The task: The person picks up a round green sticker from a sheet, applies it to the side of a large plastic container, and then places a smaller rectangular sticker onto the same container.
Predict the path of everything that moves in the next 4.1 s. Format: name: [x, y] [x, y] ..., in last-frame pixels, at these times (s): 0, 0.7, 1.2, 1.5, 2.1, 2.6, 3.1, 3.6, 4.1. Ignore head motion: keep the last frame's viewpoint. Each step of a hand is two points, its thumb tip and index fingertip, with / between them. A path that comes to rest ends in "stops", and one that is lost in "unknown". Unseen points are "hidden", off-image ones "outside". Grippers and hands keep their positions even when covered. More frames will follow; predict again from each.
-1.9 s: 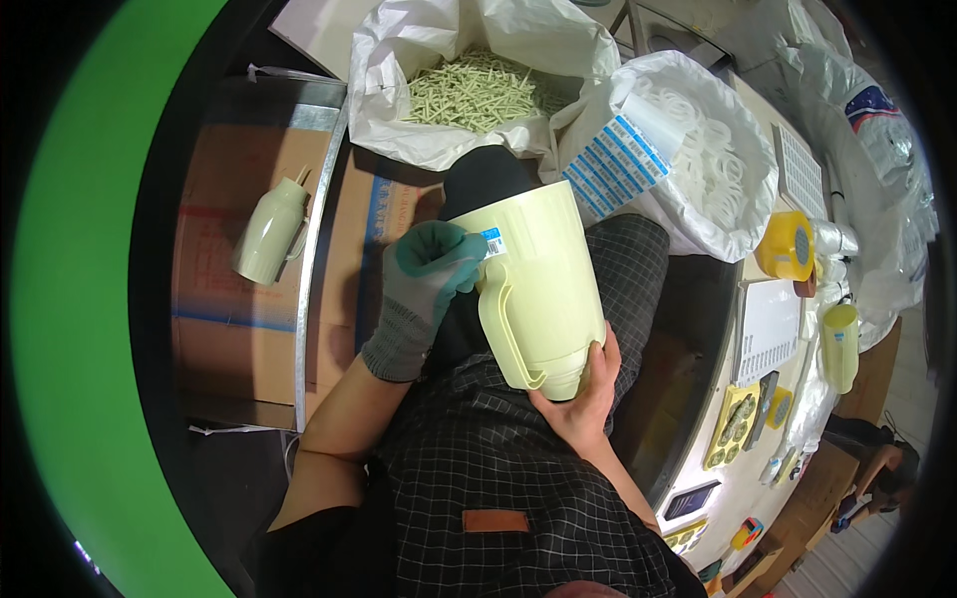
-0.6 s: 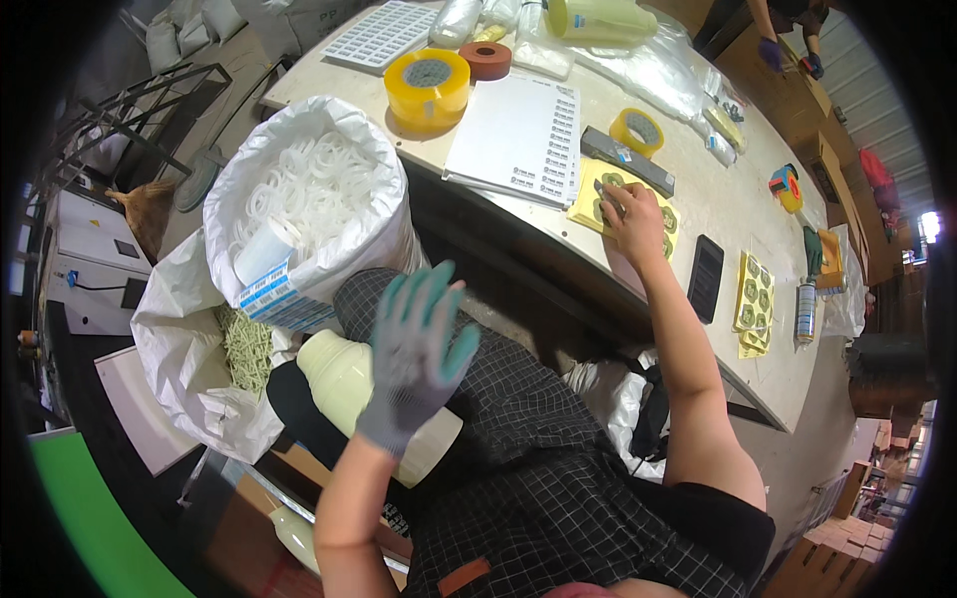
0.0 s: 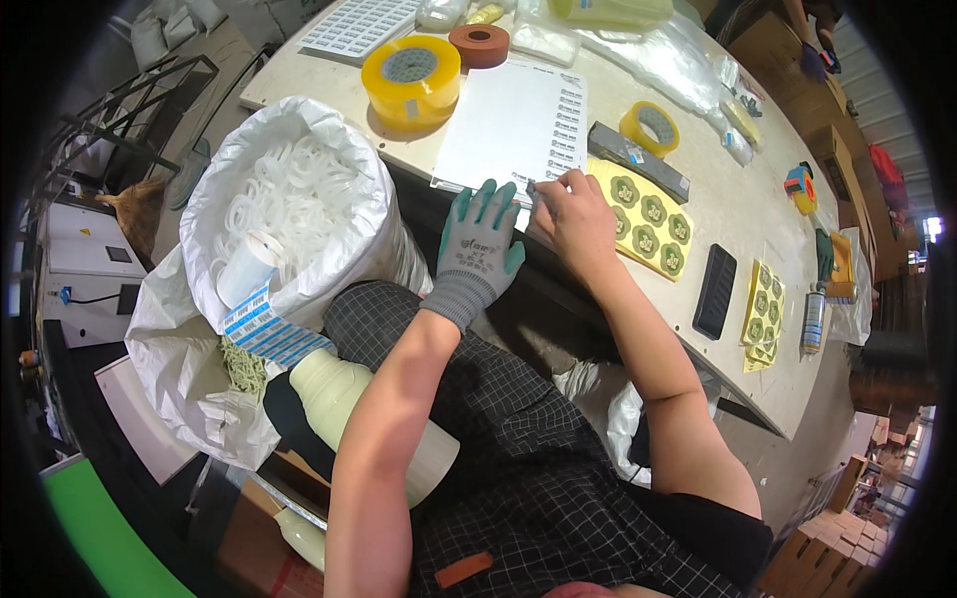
pale green plastic jug: [366, 423] [366, 423] [372, 426] [379, 422] [368, 427] [366, 429] [374, 455] [381, 425] [381, 425]
clear rectangular brand sticker: [522, 179] [520, 157] [361, 408] [360, 427] [367, 418] [356, 422] hidden hidden hidden
small wrapped blade tool: [535, 194] [541, 172] [394, 391] [394, 409] [412, 397] [414, 407] [417, 419] [645, 205] hidden
left hand: [518, 244]/[514, 201] [523, 245]/[512, 195] [381, 456]/[363, 453] [404, 457]/[382, 458] [406, 456]/[374, 454] [405, 450]/[376, 440] [285, 409]/[294, 397] [532, 257]/[521, 222] [595, 224]/[596, 193]
right hand: [543, 204]/[541, 191] [541, 194]/[530, 167] [412, 398]/[362, 402] [406, 414]/[356, 423] [413, 413]/[360, 419] [393, 431]/[356, 424] [418, 409]/[408, 389] [641, 202]/[649, 204] [627, 207]/[643, 209]

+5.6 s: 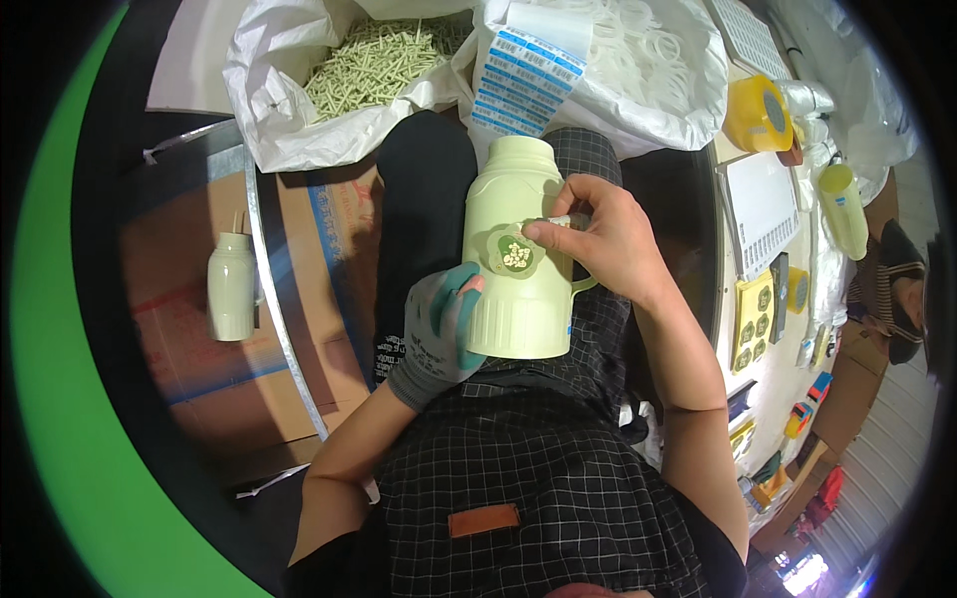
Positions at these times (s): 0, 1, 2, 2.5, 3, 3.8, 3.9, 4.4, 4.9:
pale green plastic jug: [519, 251] [644, 265] [850, 378] [850, 378] [850, 378] hidden hidden hidden hidden
pale green plastic jug: [232, 287] [232, 287] [232, 287] [220, 244] [549, 255] [487, 281] [489, 280] [311, 26] [505, 251]
round green flower sticker: [514, 251] [556, 224] hidden hidden hidden hidden hidden hidden hidden
small wrapped blade tool: [553, 223] [583, 350] [774, 290] hidden hidden [769, 297] stops
left hand: [500, 324]/[483, 276] [515, 304]/[523, 266] [259, 274]/[219, 300] [238, 235]/[241, 233] [444, 296]/[432, 237] [505, 333]/[493, 294] [502, 332]/[489, 296] [364, 102]/[225, 30] [521, 319]/[477, 203]
right hand: [527, 234]/[565, 224] [583, 331]/[588, 289] [760, 276]/[788, 273] [546, 215]/[546, 174] [682, 262]/[657, 187] [472, 340]/[492, 219] [478, 337]/[494, 225] [308, 132]/outside [623, 86]/[619, 77]

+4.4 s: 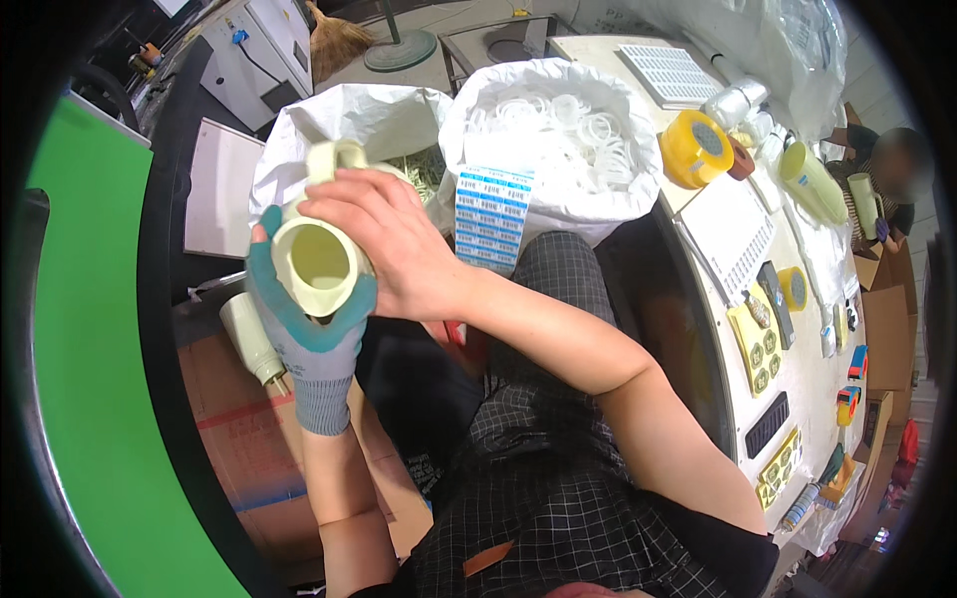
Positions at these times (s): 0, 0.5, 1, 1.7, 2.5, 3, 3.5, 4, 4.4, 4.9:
pale green plastic jug: [323, 247] [492, 361] [521, 357] [510, 351] [489, 356] [491, 363] [524, 381] [526, 376] [560, 383] [526, 372]
translucent white sealing ring: hidden hidden [551, 214] [509, 358] [487, 351] [487, 361] [527, 384] [529, 383] hidden hidden
left hand: [367, 266]/[259, 223] [521, 402]/[460, 324] [553, 389]/[492, 324] [534, 393]/[505, 369] [487, 375]/[465, 351] [462, 369]/[453, 350] [530, 380]/[519, 342] [517, 389]/[524, 363] [588, 430]/[589, 383] [455, 187]/[451, 168]
right hand: [334, 293]/[307, 203] [569, 180]/[563, 173] [568, 194]/[555, 190] [539, 402]/[538, 360] [507, 409]/[508, 375] [501, 418]/[497, 386] [529, 443]/[567, 403] [525, 436]/[555, 404] [614, 415]/[635, 338] [595, 435]/[601, 351]

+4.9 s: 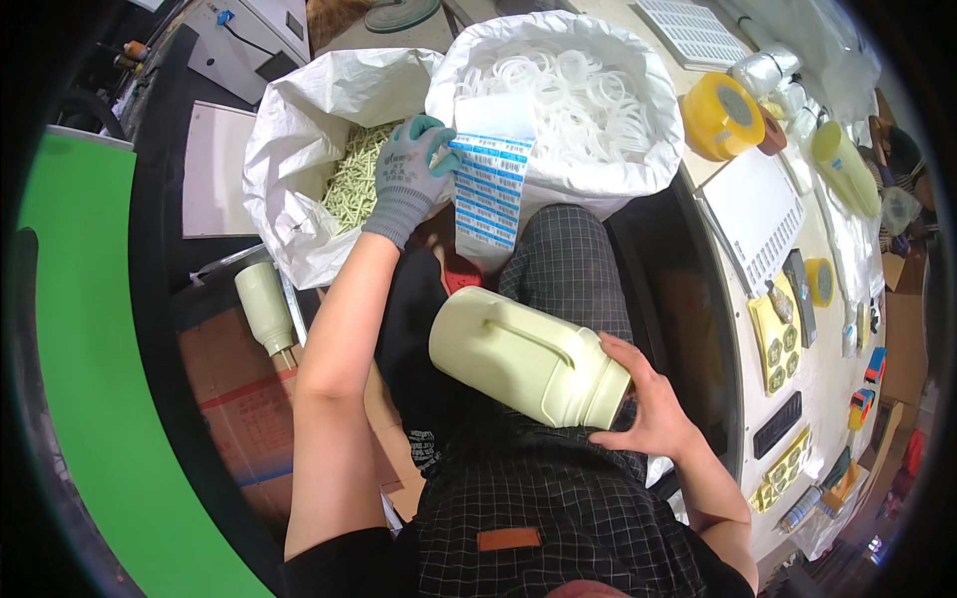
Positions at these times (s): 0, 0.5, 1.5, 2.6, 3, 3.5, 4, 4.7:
pale green plastic jug: [526, 359] [533, 357] [506, 329] [504, 327] [504, 327] [504, 327] [504, 327] [510, 332]
small blue and white label: hidden [459, 147] [432, 315] hidden hidden hidden hidden hidden
clear rectangular brand sticker: hidden hidden hidden hidden [742, 256] [742, 256] [706, 259] [518, 320]
small wrapped blade tool: [781, 303] [781, 303] [781, 303] [773, 285] [762, 271] hidden hidden [551, 300]
left hand: [453, 156]/[448, 135] [460, 160]/[451, 153] [428, 322]/[415, 314] [641, 321]/[672, 279] [706, 278]/[725, 234] [703, 280]/[722, 236] [684, 324]/[682, 284] [516, 380]/[513, 366]
right hand: [594, 433]/[606, 344] [602, 430]/[610, 338] [560, 404]/[573, 368] [774, 293]/[779, 280] [757, 270]/[764, 274] [753, 267]/[760, 273] [709, 258]/[719, 275] [533, 312]/[559, 306]

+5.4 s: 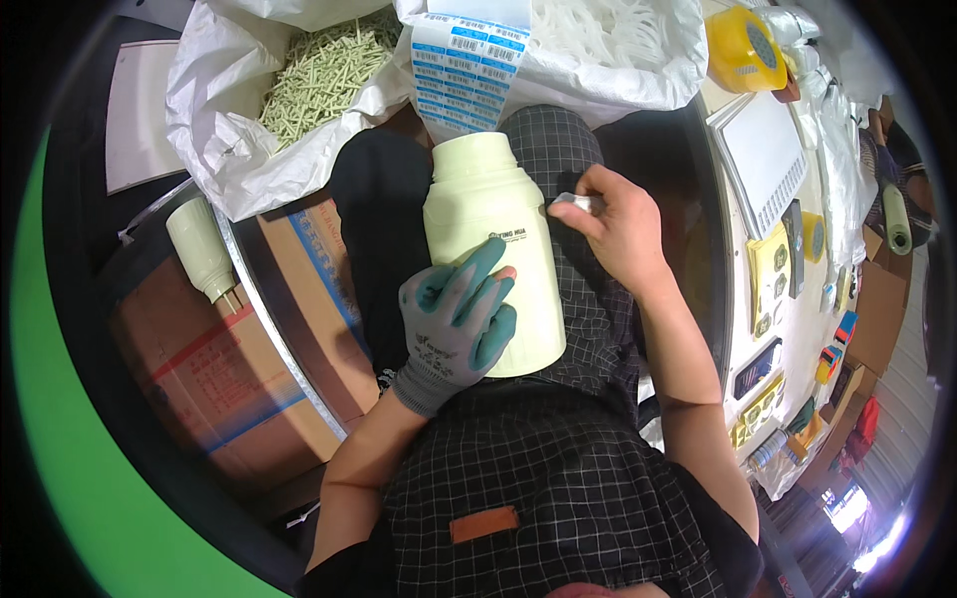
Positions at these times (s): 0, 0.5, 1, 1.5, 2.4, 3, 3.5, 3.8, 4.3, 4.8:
pale green plastic jug: [493, 254] [479, 285] [618, 273] [618, 273] [541, 289] [483, 278] [541, 290] [788, 346] [864, 195] [878, 262]
round green flower sticker: hidden hidden hidden [760, 308] [567, 308] [501, 261] [453, 243] [614, 204] hidden hidden
small blue and white label: hidden hidden [591, 335] hidden hidden hidden [544, 331] hidden hidden hidden
clear rectangular brand sticker: [508, 235] [418, 254] hidden hidden hidden hidden hidden hidden hidden hidden
small wrapped blade tool: [576, 202] [552, 277] [771, 306] [752, 300] [633, 270] [538, 228] [586, 286] [701, 358] hidden hidden
left hand: [505, 310]/[502, 271] [449, 139]/[454, 123] [692, 211]/[706, 181] [741, 284]/[751, 258] [547, 380]/[532, 327] [509, 339]/[492, 288] [437, 330]/[435, 296] [567, 350]/[583, 329] [562, 319]/[581, 280] [228, 283]/[214, 317]
right hand: [546, 216]/[584, 204] [487, 302]/[510, 241] [771, 304]/[772, 314] [756, 289]/[763, 300] [581, 280]/[628, 253] [502, 241]/[549, 211] [537, 311]/[562, 231] [654, 313]/[686, 297] [831, 214]/[851, 223] [759, 203]/[786, 191]

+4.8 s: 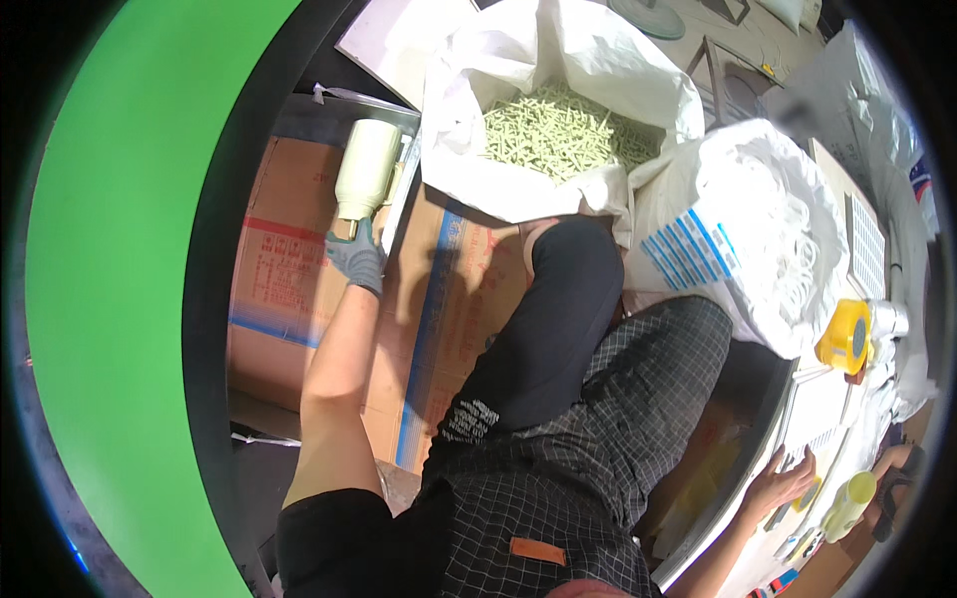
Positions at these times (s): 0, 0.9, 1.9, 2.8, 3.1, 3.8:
pale green plastic jug: [368, 169] [452, 171] [604, 390] [658, 400] [655, 393] [644, 380]
translucent white sealing ring: hidden hidden hidden hidden [771, 289] [621, 373]
left hand: [366, 216]/[326, 227] [421, 245]/[448, 233] [569, 437]/[572, 411] [619, 435]/[644, 349] [631, 419]/[656, 337] [608, 402]/[612, 368]
right hand: [786, 444]/[809, 444] [595, 381]/[608, 360] [557, 418]/[603, 363] [772, 263]/[763, 249] [767, 291]/[770, 283] [611, 442]/[642, 399]

